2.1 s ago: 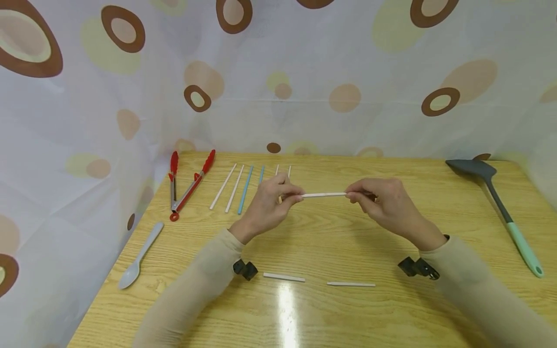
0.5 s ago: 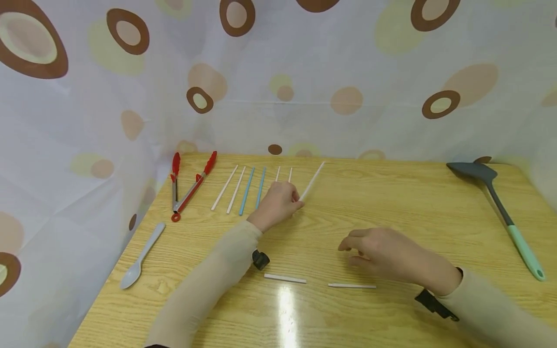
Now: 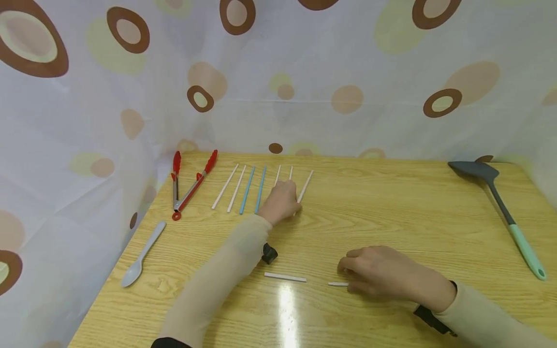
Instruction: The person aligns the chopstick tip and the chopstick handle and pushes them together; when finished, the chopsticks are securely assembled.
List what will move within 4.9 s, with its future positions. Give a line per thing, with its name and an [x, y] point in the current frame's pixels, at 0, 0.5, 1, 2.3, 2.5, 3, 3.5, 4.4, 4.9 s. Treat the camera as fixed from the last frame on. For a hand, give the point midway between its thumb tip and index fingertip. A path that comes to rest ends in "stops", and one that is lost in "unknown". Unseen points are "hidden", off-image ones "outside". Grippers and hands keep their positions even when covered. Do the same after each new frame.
white chopstick handle: [285, 277] [285, 277] [285, 277] [285, 277] [285, 277] [286, 278] [295, 268] [306, 216] [311, 204]
white chopstick tip: [348, 284] [348, 284] [348, 284] [348, 284] [348, 284] [351, 284] [351, 275] [361, 224] [363, 205]
left hand: [303, 205] [306, 207] [306, 208] [291, 279] [289, 276] [289, 275] [299, 263] [312, 217] [316, 207]
right hand: [349, 277] [349, 278] [351, 279] [357, 280] [357, 280] [356, 278] [357, 271] [364, 225] [370, 209]

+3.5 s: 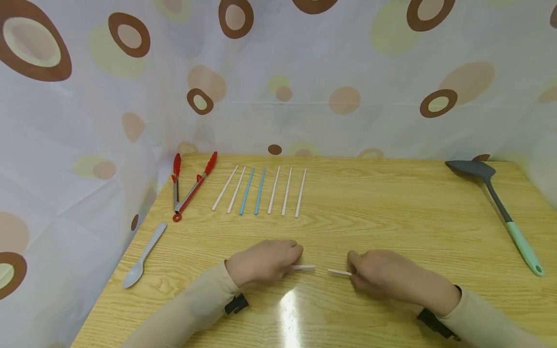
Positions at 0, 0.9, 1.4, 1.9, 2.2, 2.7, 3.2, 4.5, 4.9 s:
white chopstick handle: [295, 267] [305, 216] [310, 204] [314, 197] [317, 199] [316, 199] [316, 200] [320, 201] [328, 217]
white chopstick tip: [350, 274] [358, 222] [360, 204] [358, 199] [359, 200] [358, 201] [357, 202] [363, 196] [362, 191]
left hand: [299, 263] [311, 217] [315, 206] [318, 199] [320, 200] [321, 201] [321, 201] [326, 203] [332, 221]
right hand: [356, 269] [362, 223] [367, 208] [365, 203] [367, 203] [366, 205] [364, 203] [369, 199] [370, 186]

